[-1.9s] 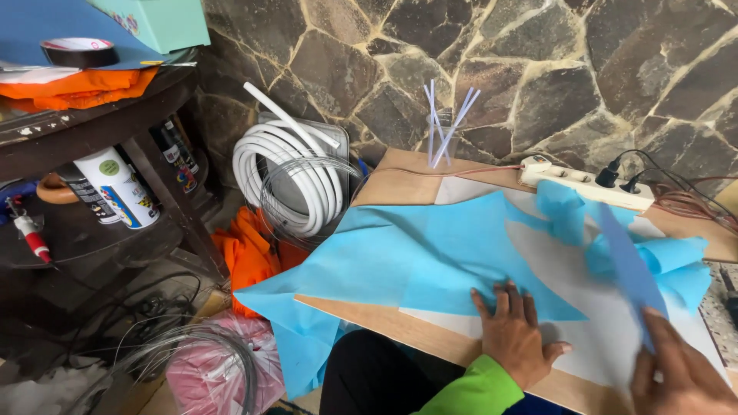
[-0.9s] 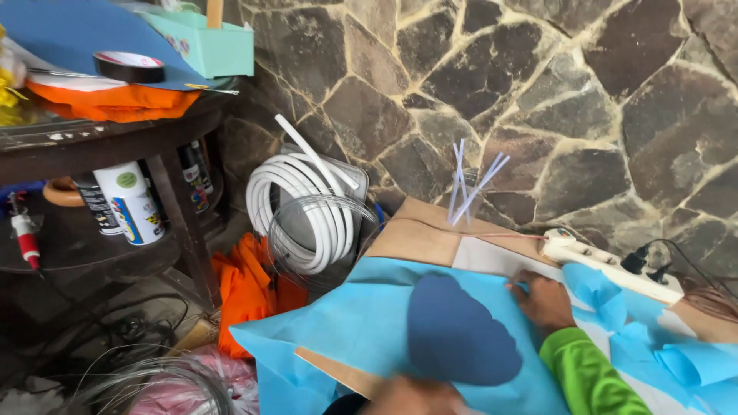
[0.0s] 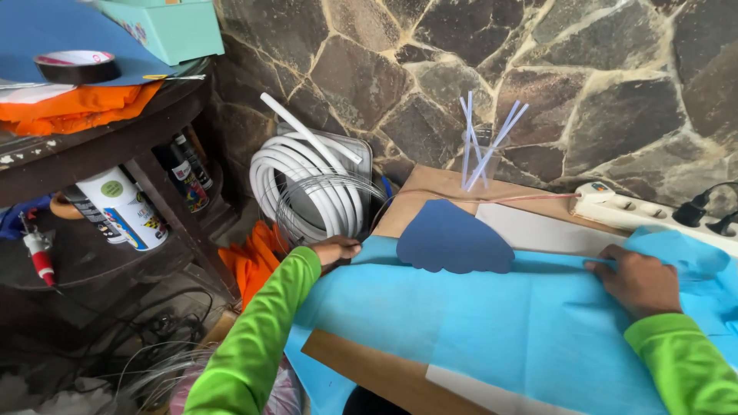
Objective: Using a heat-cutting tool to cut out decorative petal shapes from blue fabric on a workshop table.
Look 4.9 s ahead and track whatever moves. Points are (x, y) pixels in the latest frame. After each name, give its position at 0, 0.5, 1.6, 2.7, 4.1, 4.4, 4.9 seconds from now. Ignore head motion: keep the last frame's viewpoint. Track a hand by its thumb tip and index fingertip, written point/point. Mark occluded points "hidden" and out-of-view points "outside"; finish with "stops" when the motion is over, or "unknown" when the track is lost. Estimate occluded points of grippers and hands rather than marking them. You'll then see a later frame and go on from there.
dark blue petal template: (452, 242) (452, 242) (452, 242) (452, 242) (452, 242) (452, 242) (429, 236)
light blue fabric sheet: (473, 317) (499, 293) (478, 325) (423, 307) (485, 322) (495, 325) (442, 312)
left hand: (360, 248)/(359, 241) (389, 205)/(387, 185) (307, 347)/(318, 341) (377, 210)/(377, 210) (509, 358)/(520, 325) (511, 355)/(524, 322) (502, 365)/(511, 326)
right hand: (586, 264)/(601, 263) (615, 263)/(633, 263) (558, 328)/(572, 265) (368, 400)/(356, 348) (634, 268)/(625, 240) (617, 261)/(612, 233) (448, 249)/(486, 229)

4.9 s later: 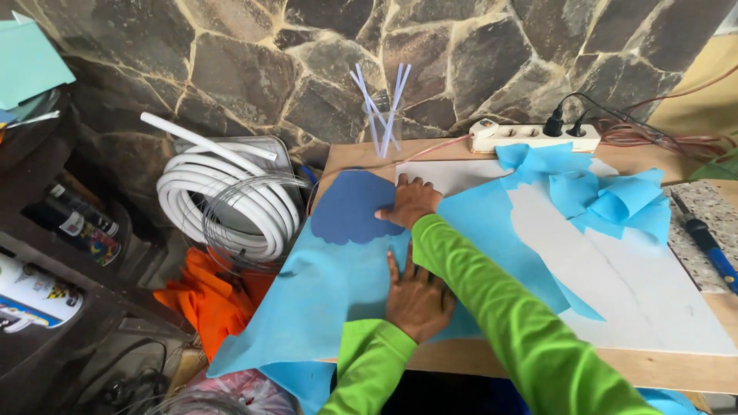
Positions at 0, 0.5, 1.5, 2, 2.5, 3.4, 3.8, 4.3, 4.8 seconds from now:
dark blue petal template: (355, 207) (412, 138) (485, 272) (474, 261) (471, 257) (474, 256) (473, 256) (469, 257) (467, 259)
left hand: (447, 295)/(446, 260) (468, 295)/(456, 256) (474, 301)/(464, 265) (468, 286)/(449, 250) (469, 282)/(451, 246) (473, 280)/(454, 243) (478, 285)/(453, 243) stops
right hand: (378, 214)/(405, 186) (453, 152)/(452, 144) (556, 232)/(524, 201) (499, 274)/(505, 203) (522, 288)/(513, 221) (531, 287)/(514, 219) (533, 281)/(520, 220) (493, 284)/(482, 242) (493, 287)/(481, 245)

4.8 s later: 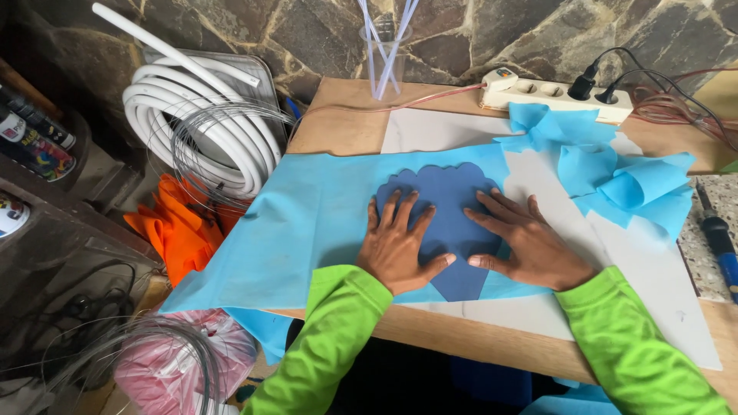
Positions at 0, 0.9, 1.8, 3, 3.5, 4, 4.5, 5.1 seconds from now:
blue and black heat-cutting tool: (721, 244) (721, 244) (725, 263) hidden (711, 180) (578, 220) (578, 214) (552, 218)
left hand: (450, 260)/(431, 210) (449, 271)/(455, 226) (457, 285)/(465, 229) (457, 283)/(468, 229) (460, 280)/(469, 230) (462, 281)/(485, 229) stops
right hand: (468, 261)/(465, 213) (558, 186)/(558, 162) outside/(720, 263) outside (643, 167)/(642, 153) (542, 206)/(547, 196) (541, 200)/(547, 191) (518, 205)/(525, 199)

